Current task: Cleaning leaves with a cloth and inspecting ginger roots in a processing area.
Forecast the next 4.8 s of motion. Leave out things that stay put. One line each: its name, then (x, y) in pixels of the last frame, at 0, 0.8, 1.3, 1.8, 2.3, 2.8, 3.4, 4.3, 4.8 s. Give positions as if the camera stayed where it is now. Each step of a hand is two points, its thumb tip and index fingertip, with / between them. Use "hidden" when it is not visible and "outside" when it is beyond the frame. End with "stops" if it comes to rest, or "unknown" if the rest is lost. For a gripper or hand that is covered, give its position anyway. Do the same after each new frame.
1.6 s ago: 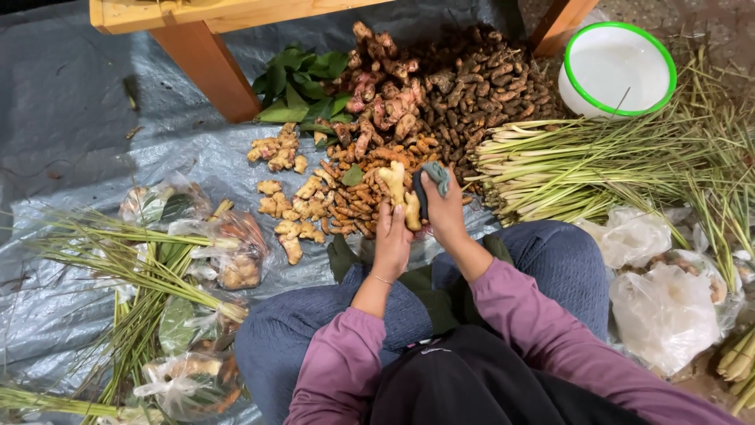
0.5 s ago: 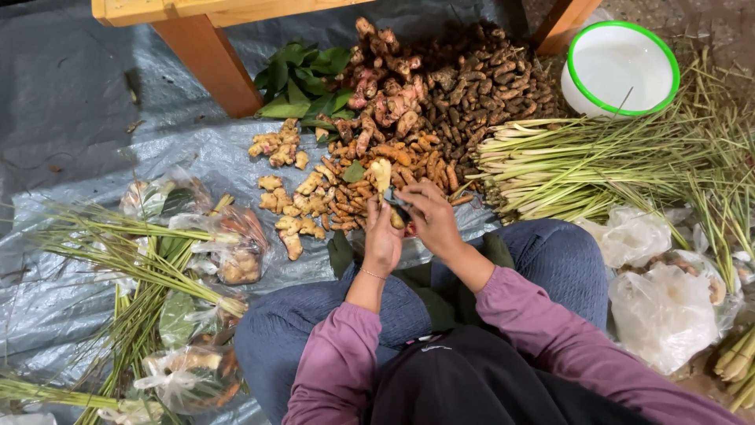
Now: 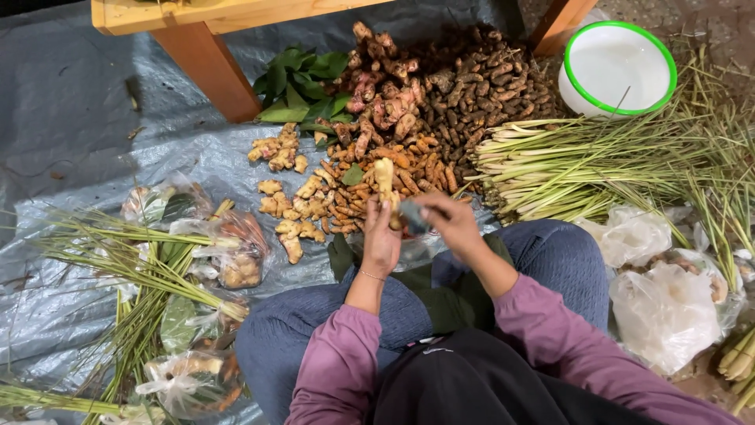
pale yellow ginger root: (386, 188) (383, 191) (381, 188) (396, 178) (392, 190) (379, 189) (382, 189) (402, 188) (408, 196)
blue-gray cleaning cloth: (414, 215) (413, 206) (393, 220) (401, 198) (402, 242) (390, 213) (413, 212) (413, 208) (444, 184)
left hand: (384, 200)/(387, 194) (383, 205)/(379, 191) (378, 203)/(377, 192) (383, 201)/(388, 179) (377, 201)/(377, 182) (385, 208)/(378, 190) (395, 208)/(370, 186) (411, 224)/(389, 184) (418, 226)/(398, 191)
right hand: (421, 211)/(414, 201) (411, 213)/(408, 201) (407, 220)/(389, 217) (413, 203)/(403, 191) (410, 245)/(399, 239) (406, 217)/(391, 210) (415, 219)/(413, 210) (404, 214)/(409, 206) (430, 186)/(434, 171)

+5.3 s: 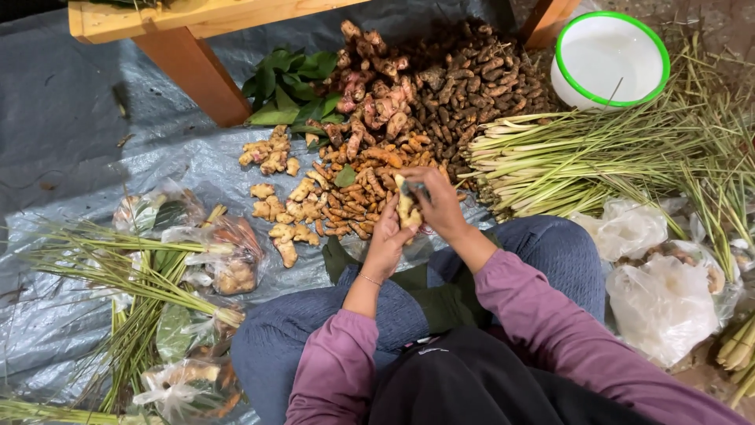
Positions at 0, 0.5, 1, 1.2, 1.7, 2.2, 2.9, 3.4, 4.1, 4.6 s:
pale yellow ginger root: (406, 204) (404, 201) (398, 210) (400, 207) (403, 204) (399, 204) (398, 206) (406, 207) (403, 220) (396, 193)
blue-gray cleaning cloth: (415, 190) (427, 173) (388, 183) (397, 174) (411, 173) (408, 177) (413, 176) (413, 173) (399, 182) (422, 164)
left hand: (416, 229)/(400, 192) (414, 227)/(396, 190) (407, 226)/(393, 193) (408, 228)/(393, 191) (407, 229)/(397, 189) (398, 213)/(394, 187) (405, 226)/(386, 193) (408, 227)/(399, 194) (413, 230)/(400, 195) (400, 214)/(389, 196)
right hand: (407, 185)/(404, 179) (421, 168)/(417, 145) (390, 180)/(382, 173) (397, 166)/(392, 160) (404, 172)/(398, 165) (397, 180)/(398, 164) (407, 165)/(401, 157) (411, 170)/(411, 169) (394, 179)/(396, 177) (416, 146)/(410, 149)

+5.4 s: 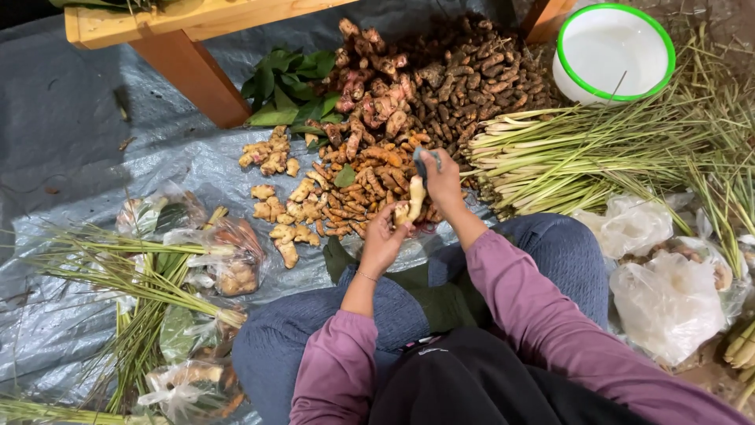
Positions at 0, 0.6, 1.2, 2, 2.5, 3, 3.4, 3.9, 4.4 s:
pale yellow ginger root: (413, 202) (400, 211) (404, 211) (404, 197) (404, 199) (381, 184) (387, 193) (359, 196) (390, 208)
blue-gray cleaning cloth: (425, 161) (406, 178) (410, 178) (429, 167) (423, 166) (393, 203) (417, 187) (389, 213) (410, 194)
left hand: (409, 224)/(403, 202) (404, 220)/(399, 202) (407, 219)/(404, 200) (407, 217)/(388, 200) (411, 220)/(396, 193) (387, 215)/(374, 194) (397, 211)/(384, 189) (373, 209)/(365, 194) (385, 203)/(390, 203)
right hand: (427, 151)/(421, 158) (395, 178)/(403, 174) (386, 183)/(396, 173) (417, 143)/(414, 156) (410, 160)/(417, 161) (384, 204)/(391, 197) (418, 172)/(416, 177) (374, 227)/(377, 209) (404, 187)/(405, 174)

